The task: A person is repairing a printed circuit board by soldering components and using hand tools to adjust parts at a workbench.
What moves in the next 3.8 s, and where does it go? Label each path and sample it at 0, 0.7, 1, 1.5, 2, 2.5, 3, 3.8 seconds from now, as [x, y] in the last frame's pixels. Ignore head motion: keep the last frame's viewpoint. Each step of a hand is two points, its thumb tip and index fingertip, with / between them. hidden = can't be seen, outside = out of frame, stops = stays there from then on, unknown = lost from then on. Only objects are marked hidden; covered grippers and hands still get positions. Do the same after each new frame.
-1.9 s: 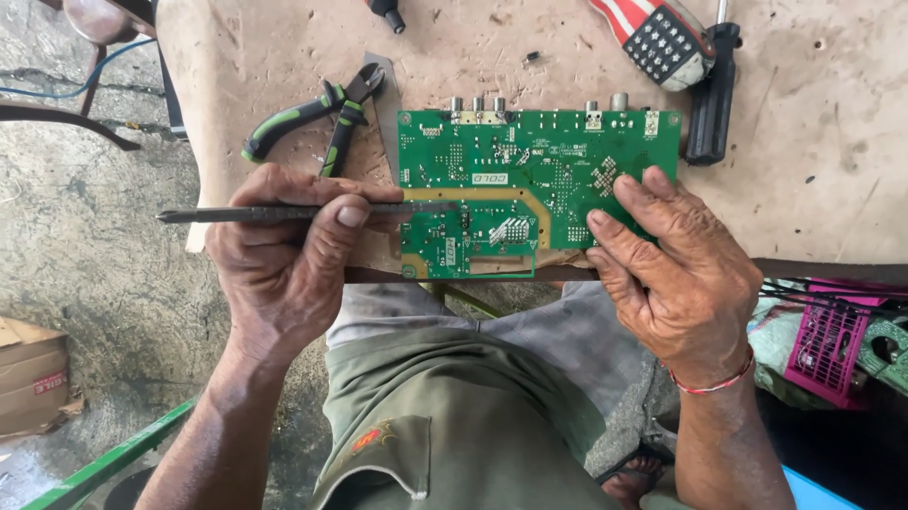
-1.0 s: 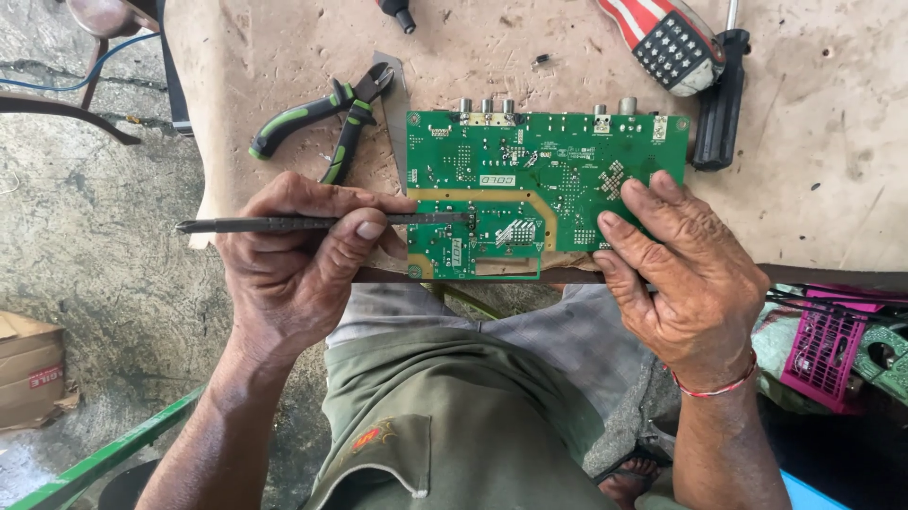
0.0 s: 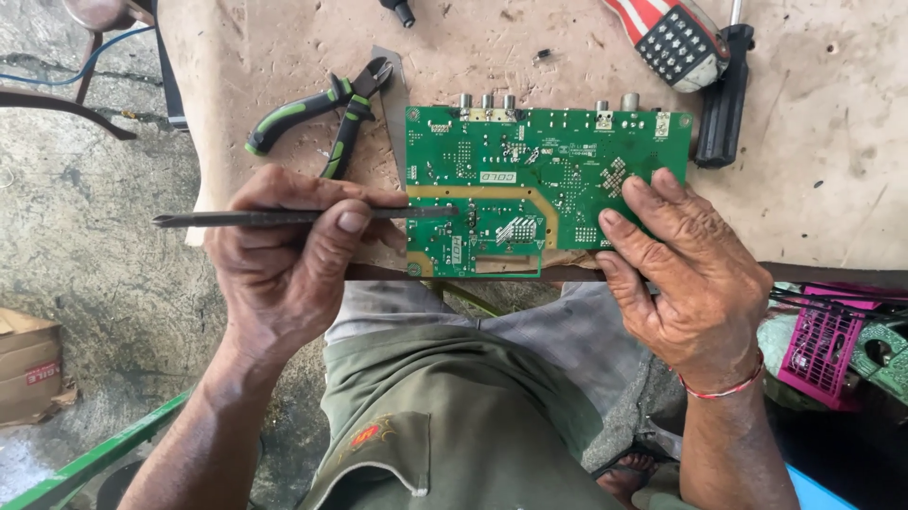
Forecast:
thin dark metal scraping tool: [308, 215] [327, 231] [328, 233] [308, 239] [318, 249] [320, 254] [328, 261] [341, 262]
green soldering iron: hidden hidden hidden outside outside [630, 379] [618, 367] [607, 372]
left hand: [355, 210]/[349, 214] [388, 230]/[376, 223] [378, 229]/[372, 225] [365, 225]/[354, 225] [377, 246]/[364, 245] [383, 244]/[374, 239] [389, 244]/[389, 240] [403, 248]/[381, 250]
right hand: [605, 245]/[606, 214] [603, 250]/[606, 213] [648, 290]/[676, 229] outside [840, 395]/[860, 372] [654, 446]/[657, 389] [638, 430]/[644, 377] [617, 439]/[615, 385]

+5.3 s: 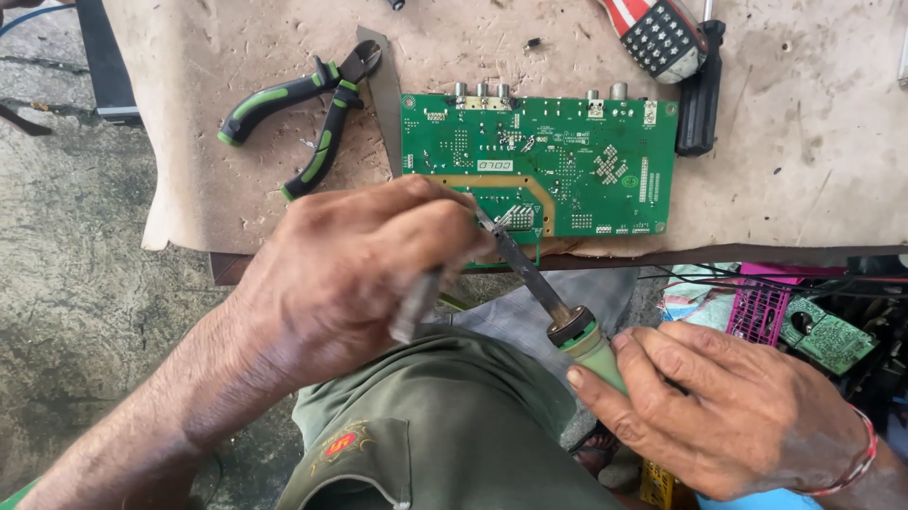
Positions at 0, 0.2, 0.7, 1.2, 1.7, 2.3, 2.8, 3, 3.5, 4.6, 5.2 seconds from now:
green circuit board: [535, 173] [535, 173] [535, 173] [535, 173] [535, 173] [535, 173] [535, 173] [535, 173] [535, 173] [586, 169] [601, 102]
thin dark metal scraping tool: [430, 276] [345, 228] [327, 223] [357, 257] [322, 224] [344, 247] [352, 364] [416, 344] [525, 345] [715, 455] [750, 441]
green soldering iron: [592, 351] [596, 341] [594, 337] [601, 333] [584, 355] [603, 334] outside outside outside stops
left hand: [463, 245]/[457, 253] [425, 221]/[407, 224] [399, 219]/[382, 226] [422, 237]/[407, 240] [387, 212]/[380, 213] [410, 229]/[392, 233] [369, 345]/[383, 316] [396, 401]/[402, 372] [568, 424]/[583, 412] [477, 370]/[515, 72] outside/[603, 257]
right hand: [622, 407]/[578, 370] [619, 402]/[606, 365] [634, 390]/[621, 349] [627, 384]/[619, 348] [633, 397]/[629, 346] [634, 398]/[628, 353] outside outside [883, 373]/[838, 333] [644, 456]/[626, 451] [589, 401]/[571, 343]

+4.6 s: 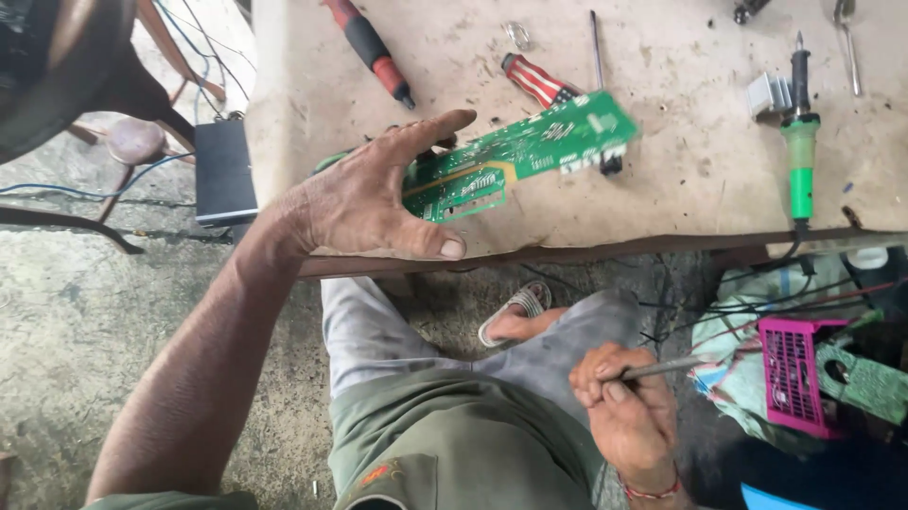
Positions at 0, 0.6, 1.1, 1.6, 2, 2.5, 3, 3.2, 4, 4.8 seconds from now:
green circuit board: [514, 153] [481, 84] [613, 113] [666, 141] [689, 140] [685, 141] [630, 159] [599, 168] [458, 204] [453, 223]
thin dark metal scraping tool: [667, 367] [603, 247] [598, 266] [676, 314] [736, 290] [724, 297] [659, 346] [665, 336] [627, 349] [542, 310]
left hand: [457, 251]/[468, 111] [370, 241]/[498, 150] [547, 342]/[508, 123] [598, 331]/[491, 127] [590, 325]/[483, 129] [570, 335]/[488, 133] [449, 205]/[458, 133] [481, 207]/[476, 150] [465, 288]/[431, 247] [457, 296]/[432, 267]
right hand: [615, 382]/[600, 379] [509, 230]/[503, 217] [530, 247]/[522, 237] [547, 239]/[533, 215] [562, 226]/[549, 213] [587, 229]/[571, 216] [598, 221]/[570, 203] [610, 224]/[580, 205] [627, 375]/[621, 348] [583, 342]/[542, 320]

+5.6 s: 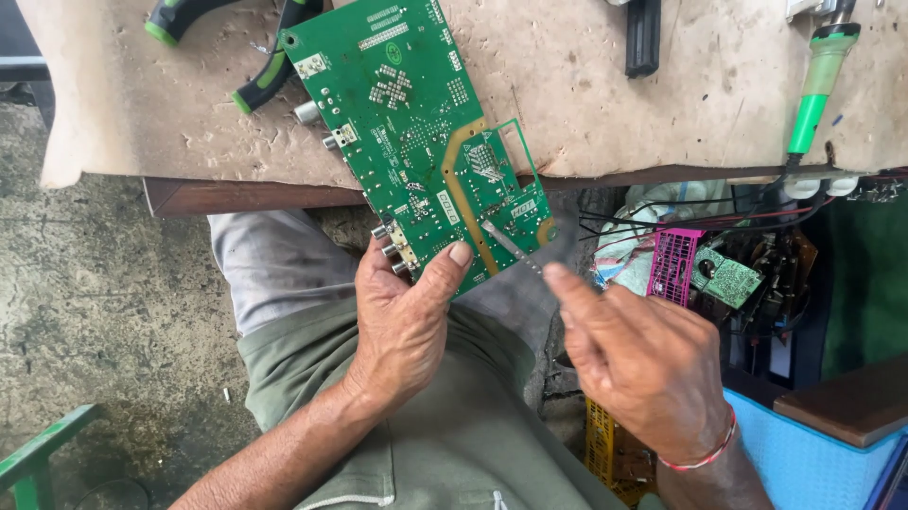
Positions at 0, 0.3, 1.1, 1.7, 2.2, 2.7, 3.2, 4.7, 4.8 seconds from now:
green circuit board: [418, 142] [448, 151] [488, 162] [520, 165] [540, 159] [507, 142] [490, 138] [536, 132] [540, 133]
thin dark metal scraping tool: [536, 265] [601, 245] [577, 175] [631, 205] [745, 186] [643, 97] [633, 114] [720, 137] [720, 138]
left hand: [457, 246]/[442, 213] [471, 263]/[465, 222] [418, 224]/[461, 247] [454, 270]/[488, 222] [508, 290]/[482, 192] [495, 294]/[464, 185] [489, 249]/[453, 164] [506, 228]/[473, 154] [509, 230]/[474, 155]
right hand: [584, 307]/[564, 269] [593, 290]/[591, 270] [534, 265]/[544, 233] [596, 322]/[575, 268] [582, 273]/[553, 200] [551, 223]/[519, 155] [567, 215]/[526, 140] [572, 218]/[537, 236] [578, 222]/[530, 226]

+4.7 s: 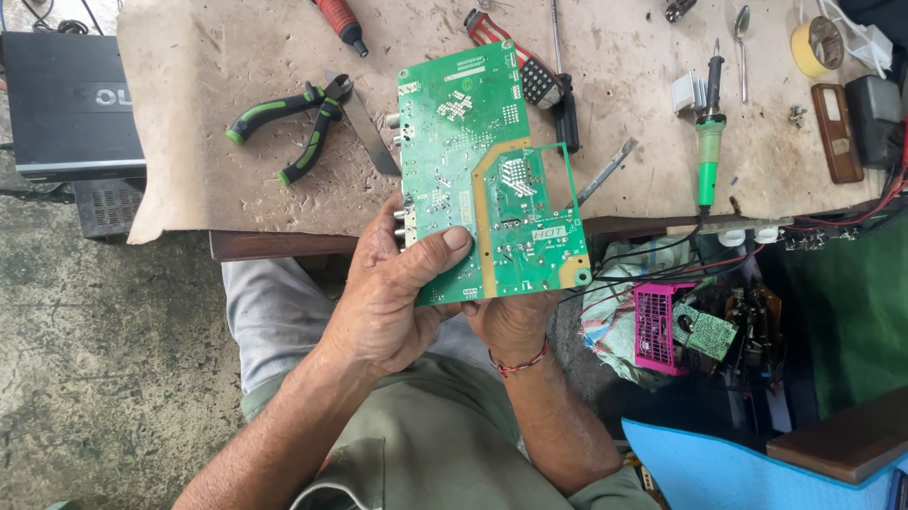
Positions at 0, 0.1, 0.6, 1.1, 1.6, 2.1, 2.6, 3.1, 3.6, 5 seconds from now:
green circuit board: [480, 180] [482, 180] [482, 181] [484, 179] [483, 172] [488, 175] [477, 176] [477, 178] [476, 180] [401, 54]
thin dark metal scraping tool: [600, 177] [599, 177] [590, 170] [568, 144] [590, 163] [606, 179] [601, 185] [609, 182] [588, 179] [644, 102]
left hand: [460, 238]/[439, 198] [462, 239]/[440, 198] [466, 244]/[442, 198] [470, 246]/[447, 190] [471, 250]/[452, 182] [470, 259]/[455, 192] [471, 265]/[452, 194] [470, 259]/[454, 193] [467, 260]/[451, 194] [428, 152]/[387, 108]
right hand: [513, 239]/[491, 255] [517, 241]/[485, 248] [529, 252]/[487, 221] [550, 241]/[497, 192] [536, 206]/[477, 158] [515, 203]/[470, 164] [498, 230]/[468, 201] [505, 220]/[471, 189] [567, 215]/[492, 165] [636, 121]/[628, 110]

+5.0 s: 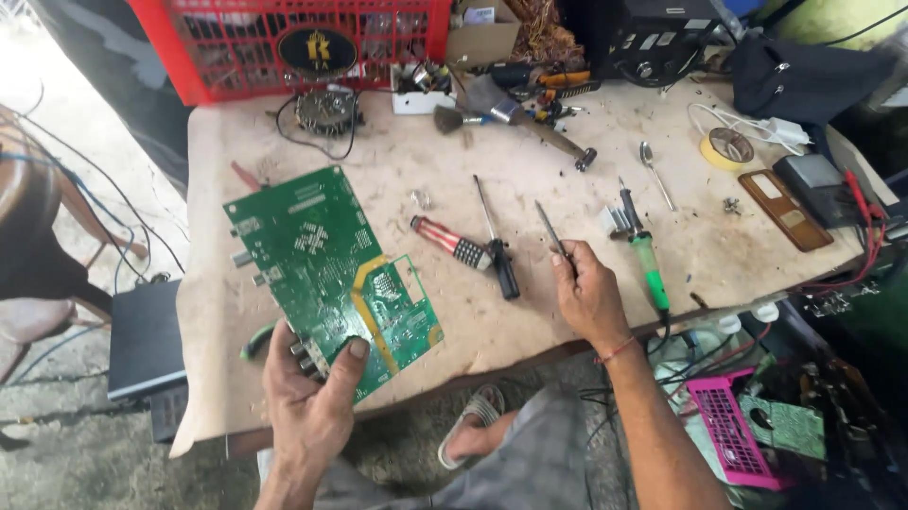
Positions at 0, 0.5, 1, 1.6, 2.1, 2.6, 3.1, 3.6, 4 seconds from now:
green circuit board: [333, 283] [234, 458] outside [288, 240] [315, 262] [321, 266] [327, 267] [330, 270] [319, 272]
thin dark metal scraping tool: [559, 244] [539, 222] [629, 316] [533, 221] [497, 320] [438, 367] [457, 411] [504, 292] [502, 297]
right hand: [556, 259]/[552, 250] [560, 260]/[550, 253] [647, 354]/[628, 355] [564, 251]/[549, 245] [522, 325]/[524, 303] [493, 416]/[477, 382] [500, 430]/[494, 398] [536, 291]/[507, 265] [671, 280]/[644, 253]

